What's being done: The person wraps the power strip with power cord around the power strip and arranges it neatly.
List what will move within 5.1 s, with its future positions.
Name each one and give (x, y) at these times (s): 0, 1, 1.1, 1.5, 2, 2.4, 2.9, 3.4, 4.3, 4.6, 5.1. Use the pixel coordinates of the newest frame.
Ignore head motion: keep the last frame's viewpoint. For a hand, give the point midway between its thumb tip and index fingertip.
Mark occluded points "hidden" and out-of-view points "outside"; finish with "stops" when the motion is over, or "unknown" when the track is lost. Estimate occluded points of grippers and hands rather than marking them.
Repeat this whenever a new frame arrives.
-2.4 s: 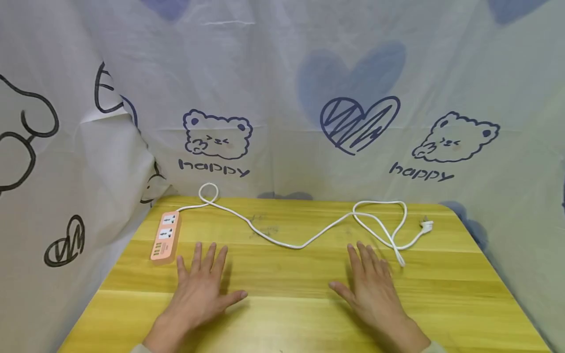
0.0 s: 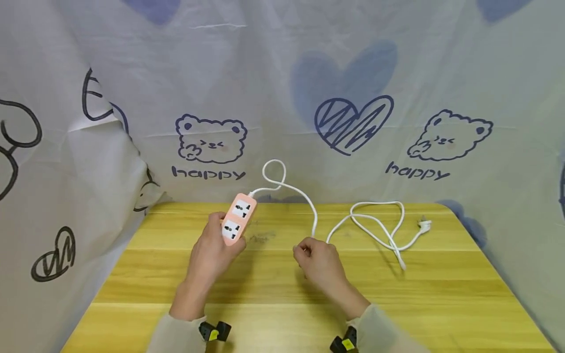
pink power strip with white cord: (237, 221) (255, 227) (250, 227) (239, 217) (226, 216) (220, 209) (231, 218) (252, 227) (265, 246) (261, 231) (240, 216)
left hand: (234, 225) (256, 231) (253, 230) (247, 224) (239, 220) (232, 214) (242, 219) (254, 235) (268, 253) (265, 239) (247, 224)
right hand: (293, 246) (307, 221) (310, 220) (317, 221) (321, 215) (320, 210) (315, 216) (287, 265) (295, 232) (290, 236) (287, 235)

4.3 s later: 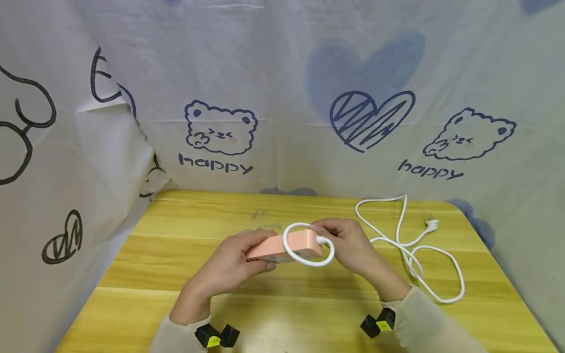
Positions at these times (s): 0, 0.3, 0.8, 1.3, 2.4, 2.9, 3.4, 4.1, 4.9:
pink power strip with white cord: (282, 248) (280, 232) (260, 213) (254, 214) (282, 277) (281, 250) (265, 224) (250, 215) (284, 269)
left hand: (278, 249) (275, 235) (256, 218) (248, 219) (277, 274) (276, 250) (264, 226) (249, 220) (277, 266)
right hand: (305, 229) (300, 232) (296, 232) (290, 252) (291, 247) (286, 236) (280, 241) (297, 248) (297, 250)

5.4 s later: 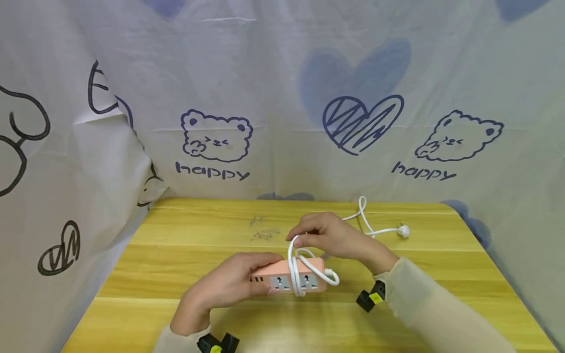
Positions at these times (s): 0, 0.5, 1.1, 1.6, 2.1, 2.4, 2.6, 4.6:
pink power strip with white cord: (288, 277) (283, 243) (255, 218) (210, 209) (232, 212) (254, 216) (234, 213) (280, 240)
left hand: (281, 269) (279, 245) (254, 223) (223, 211) (235, 213) (251, 216) (239, 211) (274, 240)
right hand: (288, 240) (280, 244) (290, 252) (323, 247) (334, 228) (311, 240) (315, 240) (289, 233)

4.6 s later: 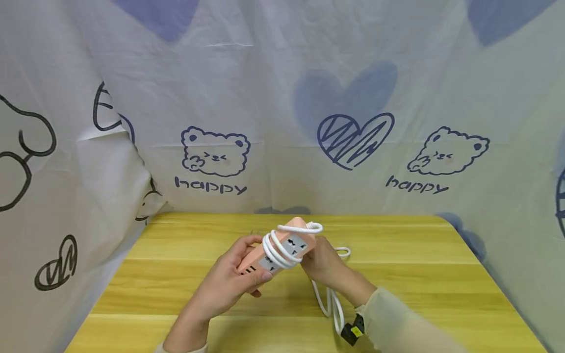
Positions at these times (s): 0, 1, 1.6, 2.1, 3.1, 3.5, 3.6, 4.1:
pink power strip with white cord: (276, 252) (238, 225) (245, 226) (263, 237) (255, 242) (281, 283) (287, 290) (285, 257)
left hand: (271, 251) (234, 224) (241, 226) (259, 233) (248, 245) (272, 281) (277, 286) (280, 261)
right hand: (286, 245) (327, 255) (367, 231) unknown

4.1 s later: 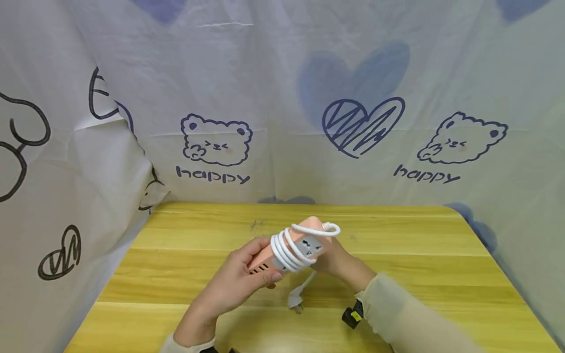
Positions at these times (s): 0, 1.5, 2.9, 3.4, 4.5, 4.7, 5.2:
pink power strip with white cord: (288, 250) (255, 219) (284, 237) (271, 230) (276, 227) (262, 222) (274, 229)
left hand: (283, 254) (252, 223) (275, 241) (262, 231) (270, 234) (261, 229) (267, 235)
right hand: (286, 241) (281, 270) (284, 236) (293, 239) (295, 237) (297, 240) (322, 235)

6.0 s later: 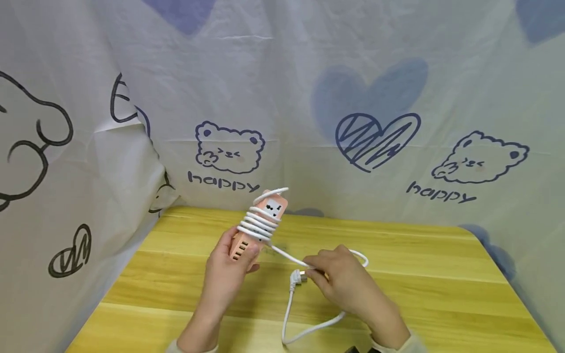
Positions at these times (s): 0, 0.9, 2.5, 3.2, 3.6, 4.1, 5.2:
pink power strip with white cord: (259, 225) (289, 328) (286, 241) (246, 216) (254, 223) (289, 262) (295, 246)
left hand: (253, 233) (280, 305) (276, 249) (240, 228) (244, 234) (275, 261) (279, 249)
right hand: (300, 266) (311, 253) (298, 235) (311, 267) (300, 275) (301, 255) unknown

